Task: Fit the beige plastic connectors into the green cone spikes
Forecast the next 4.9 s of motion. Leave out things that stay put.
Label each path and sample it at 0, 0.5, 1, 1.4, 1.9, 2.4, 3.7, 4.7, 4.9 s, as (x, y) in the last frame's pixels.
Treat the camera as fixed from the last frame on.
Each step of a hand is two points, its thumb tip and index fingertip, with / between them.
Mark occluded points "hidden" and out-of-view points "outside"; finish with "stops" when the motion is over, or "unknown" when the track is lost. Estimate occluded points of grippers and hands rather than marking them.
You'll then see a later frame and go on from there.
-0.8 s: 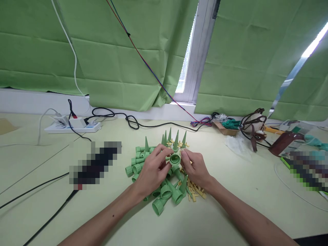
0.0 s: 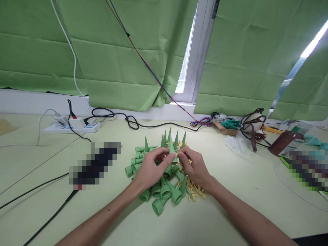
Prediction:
left hand: (176, 154)/(174, 157) (174, 159)/(175, 153) (170, 158)/(174, 152) (170, 152)/(163, 165) (175, 155)/(169, 159) (175, 159)/(170, 162) (175, 157)/(171, 161) (171, 151)/(169, 164) (175, 155)/(167, 165)

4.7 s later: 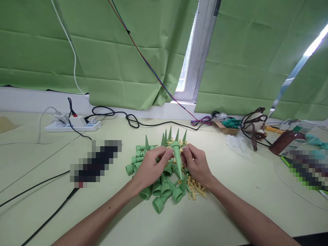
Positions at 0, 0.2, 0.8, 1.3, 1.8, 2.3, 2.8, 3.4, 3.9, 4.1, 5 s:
left hand: (172, 150)/(170, 163) (175, 154)/(168, 163) (172, 160)/(179, 158) (170, 152)/(170, 156) (177, 157)/(170, 163) (173, 160)/(179, 155) (174, 152)/(166, 164) (178, 158)/(171, 162) (176, 159)/(177, 161) (175, 158)/(178, 157) (174, 152)/(173, 160)
right hand: (184, 148)/(185, 160) (181, 151)/(183, 161) (183, 150)/(186, 168) (183, 150)/(186, 163) (180, 151)/(185, 162) (180, 150)/(184, 165) (180, 150)/(181, 161) (182, 150)/(184, 161) (182, 147)/(189, 166) (181, 147)/(187, 165) (179, 151)/(182, 161)

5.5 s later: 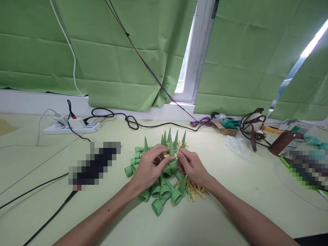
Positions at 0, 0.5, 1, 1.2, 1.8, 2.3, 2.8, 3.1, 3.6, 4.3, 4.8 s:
left hand: (173, 157)/(171, 155) (173, 162)/(178, 158) (171, 154)/(170, 162) (174, 156)/(170, 164) (177, 162)/(172, 160) (172, 158)/(173, 156) (170, 151)/(170, 156) (171, 152)/(165, 167) (176, 158)/(174, 158) (173, 161)/(179, 157) (172, 155)/(170, 163)
right hand: (178, 154)/(182, 166) (179, 152)/(183, 171) (182, 148)/(184, 160) (180, 150)/(181, 162) (181, 149)/(182, 164) (181, 149)/(182, 165) (181, 149)/(181, 161) (179, 151)/(179, 160) (179, 151)/(183, 162) (179, 149)/(183, 166) (176, 153)/(183, 168)

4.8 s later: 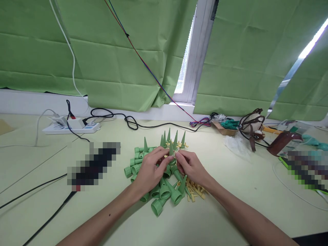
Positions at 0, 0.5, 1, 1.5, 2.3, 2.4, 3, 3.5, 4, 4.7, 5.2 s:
beige plastic connector: (175, 155) (174, 156) (175, 158) (175, 157) (176, 157) (176, 157) (176, 156) (174, 164) (172, 167) stops
left hand: (171, 155)/(170, 163) (174, 157)/(172, 162) (174, 157)/(171, 163) (173, 163)/(176, 164) (176, 158)/(171, 164) (175, 159)/(170, 166) (176, 157)/(175, 161) (171, 151)/(171, 164) (172, 153)/(170, 166) (171, 152)/(168, 166) (171, 152)/(167, 166)
right hand: (176, 153)/(182, 168) (175, 155)/(182, 167) (176, 156)/(183, 167) (175, 153)/(183, 165) (177, 155)/(185, 166) (177, 155)/(184, 165) (178, 155)/(185, 166) (171, 165)/(181, 172) (170, 165)/(176, 172) stops

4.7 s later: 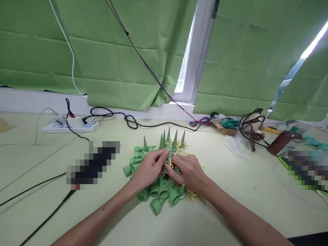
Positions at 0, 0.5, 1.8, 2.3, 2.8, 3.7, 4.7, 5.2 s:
left hand: (170, 151)/(167, 165) (170, 151)/(166, 165) (170, 156)/(171, 156) (168, 157)/(168, 163) (168, 156)/(167, 163) (174, 168)/(174, 167) (170, 166)/(170, 168) (174, 161)/(172, 163)
right hand: (168, 165)/(175, 171) (167, 165)/(176, 170) (182, 147)/(183, 154) (183, 148)/(177, 147) (184, 151)/(180, 151) (185, 149)/(181, 149) (184, 152)/(179, 152) (185, 152)/(180, 151)

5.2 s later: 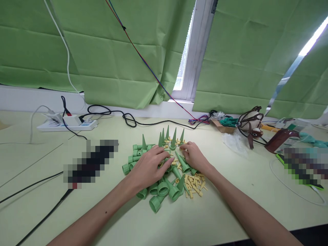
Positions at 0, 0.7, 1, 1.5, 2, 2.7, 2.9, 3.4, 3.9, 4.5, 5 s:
green cone spike: (165, 166) (165, 166) (165, 166) (165, 166) (165, 166) (165, 166) (165, 166) (166, 164) (164, 160) (161, 155) (165, 152)
left hand: (172, 159)/(171, 161) (173, 159)/(171, 162) (173, 159)/(171, 162) (173, 160)/(171, 163) (172, 158)/(170, 161) (168, 153)/(168, 156) (168, 153)/(168, 158) (175, 165)/(169, 162) (171, 158)/(171, 156) (168, 152)/(168, 148) (171, 154)/(169, 145)
right hand: (184, 150)/(179, 149) (188, 149)/(181, 146) (187, 150)/(179, 149) (184, 152)/(180, 151) (184, 151)/(181, 152) (175, 153)/(169, 153) (173, 155)/(168, 153) (177, 150)/(172, 151) (178, 148)/(174, 150) (179, 147)/(176, 152) (178, 148)/(173, 150)

